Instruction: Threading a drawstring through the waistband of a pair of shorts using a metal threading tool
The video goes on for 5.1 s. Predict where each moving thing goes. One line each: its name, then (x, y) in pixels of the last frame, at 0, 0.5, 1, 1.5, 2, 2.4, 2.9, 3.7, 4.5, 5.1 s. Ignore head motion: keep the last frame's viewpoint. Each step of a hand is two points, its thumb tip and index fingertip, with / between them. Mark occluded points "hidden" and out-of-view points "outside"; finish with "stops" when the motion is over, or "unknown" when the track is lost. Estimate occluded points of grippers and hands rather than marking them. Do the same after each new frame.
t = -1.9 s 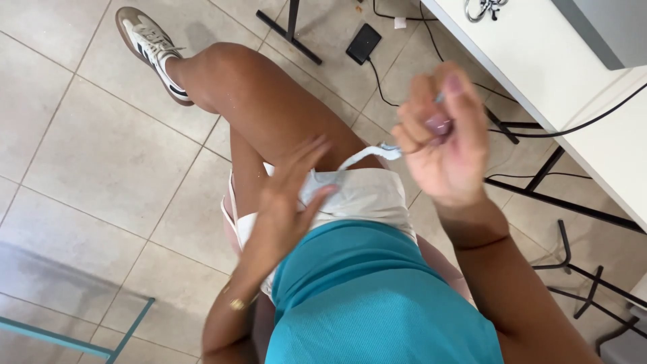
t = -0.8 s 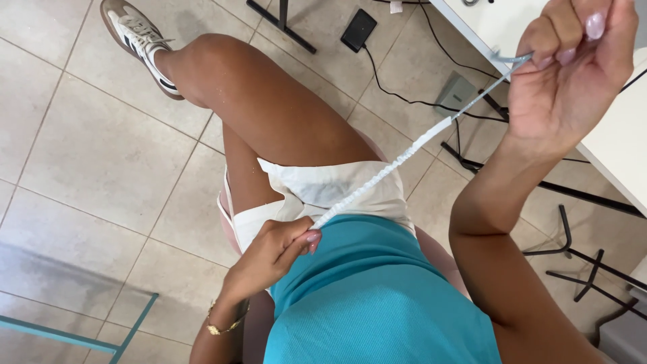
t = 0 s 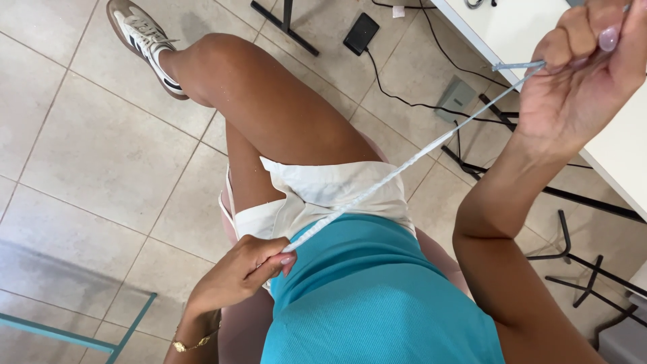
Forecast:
light blue fabric drawstring: (417, 157) (405, 155) (348, 137) (379, 145) (355, 145) (349, 155) (345, 164) (319, 150) (301, 192) (334, 163)
left hand: (289, 252)/(280, 276) (267, 262)/(246, 282) (309, 180)/(295, 152) (331, 189)/(345, 195) (282, 202)/(297, 202) (286, 204)/(294, 194) (294, 205)/(294, 192) (184, 188)/(189, 187) (295, 188)/(290, 172) (302, 197)/(309, 205)
right hand: (638, 10)/(612, 48) (627, 8)/(601, 43) (432, 81)/(431, 95) (482, 51)/(479, 70) (428, 86)/(413, 106) (426, 108)/(412, 128) (414, 127)/(402, 144) (460, 106)/(448, 126) (305, 187)/(306, 191) (371, 132)/(371, 161)

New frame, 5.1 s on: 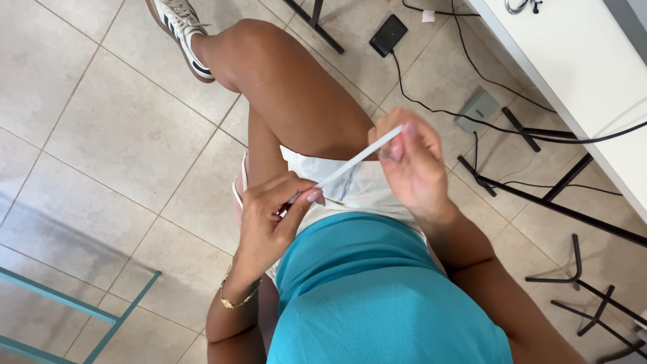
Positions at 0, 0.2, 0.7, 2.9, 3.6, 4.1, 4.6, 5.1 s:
light blue fabric drawstring: (359, 158) (361, 141) (328, 123) (295, 158) (336, 111) (336, 110) (310, 138) (321, 164)
left hand: (323, 189)/(330, 197) (314, 189)/(330, 200) (313, 184)/(316, 208) (262, 272)/(270, 307) (332, 122)/(327, 101) (307, 155)/(313, 157) (277, 220)/(297, 218) (270, 219)/(273, 210)
right hand: (399, 130)/(395, 159) (416, 98)/(409, 129) (347, 52)/(354, 75) unknown

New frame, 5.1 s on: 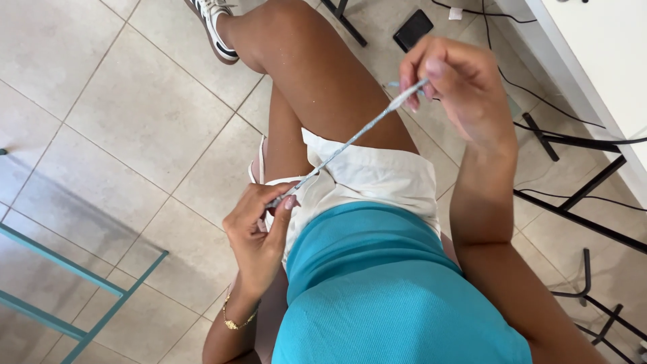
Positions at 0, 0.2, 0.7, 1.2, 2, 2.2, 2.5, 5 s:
light blue fabric drawstring: (349, 143) (342, 154) (329, 155) (333, 154) (318, 161) (299, 193) (316, 185) (339, 124)
left hand: (291, 196)/(295, 187) (280, 192)/(281, 188) (231, 183)/(232, 182) (222, 188)/(221, 188) (244, 185)/(250, 182) (291, 196)/(293, 189) (306, 199)/(316, 199) (338, 152)/(318, 116)
right hand: (425, 66)/(428, 96) (428, 103)/(426, 113) (421, 120)/(424, 131) (438, 115)/(440, 122) (405, 142)/(402, 153) (329, 197)/(308, 151) (328, 167)/(337, 182) (366, 25)/(379, 56)

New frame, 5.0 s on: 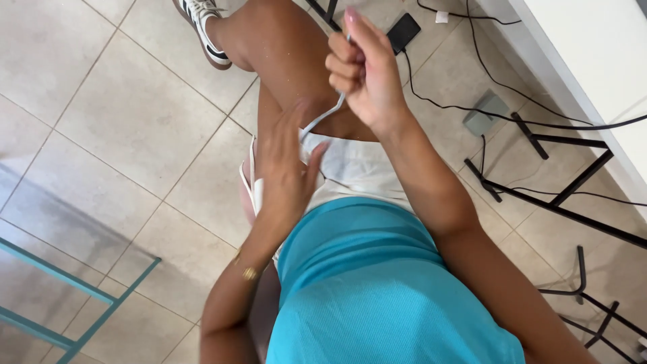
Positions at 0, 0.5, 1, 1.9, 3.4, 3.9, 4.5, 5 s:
light blue fabric drawstring: (326, 113) (356, 107) (338, 132) (314, 205) (310, 139) (299, 123) (335, 120) (321, 127)
left hand: (325, 141)/(305, 106) (334, 163)/(337, 189) (296, 236)/(307, 251) (302, 215)/(318, 210) (305, 207)/(300, 223) (271, 189)/(265, 183) (322, 140)/(329, 156) (300, 197)/(308, 212)
right hand: (348, 14)/(362, 46) outside/(419, 4) outside (316, 212)/(325, 211) (311, 26)/(328, 44) (318, 32)/(324, 55) (351, 44)/(362, 63) (346, 22)/(372, 27)

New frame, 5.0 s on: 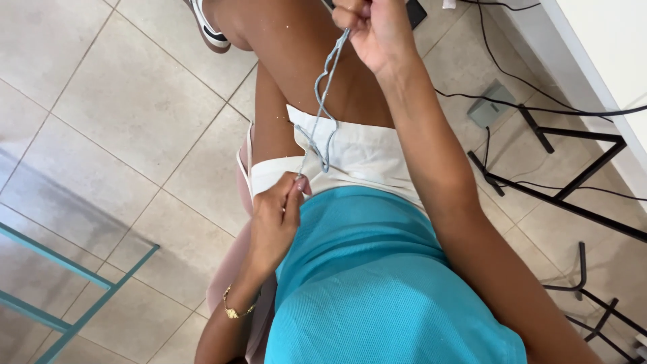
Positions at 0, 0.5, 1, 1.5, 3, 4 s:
light blue fabric drawstring: (321, 106) (319, 127) (345, 156) (351, 171) (294, 152) (354, 163)
left hand: (298, 180)/(307, 196) (265, 175)/(280, 167) (317, 191)/(324, 183) (260, 190)/(281, 186) (81, 161)/(113, 163) (318, 156)/(327, 159)
right hand: outside (365, 80)/(367, 101) (381, 121)/(388, 149) (435, 147)/(437, 173) (454, 152)/(440, 163) (400, 161)/(398, 177)

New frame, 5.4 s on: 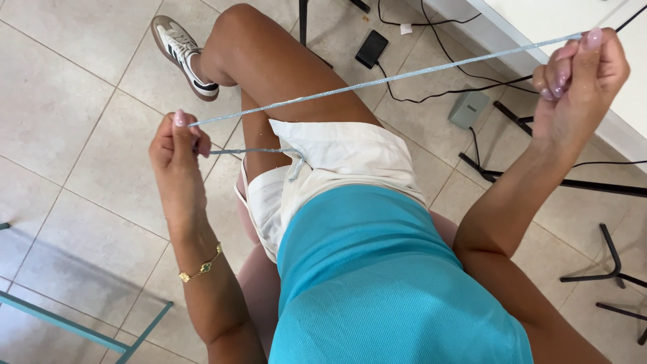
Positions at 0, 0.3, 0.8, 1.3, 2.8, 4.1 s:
light blue fabric drawstring: (354, 88) (336, 101) (332, 98) (316, 114) (331, 119) (371, 133)
left hand: (177, 112)/(197, 135) (220, 115)/(235, 135) (240, 129)/(252, 122) (247, 126)/(246, 109) (347, 174)/(353, 169) (302, 158)/(298, 154)
right hand: (588, 32)/(565, 56) (512, 44)/(495, 69) (507, 41)/(490, 67) (440, 97)/(432, 103) (396, 111)/(402, 120) (515, 74)/(508, 85)

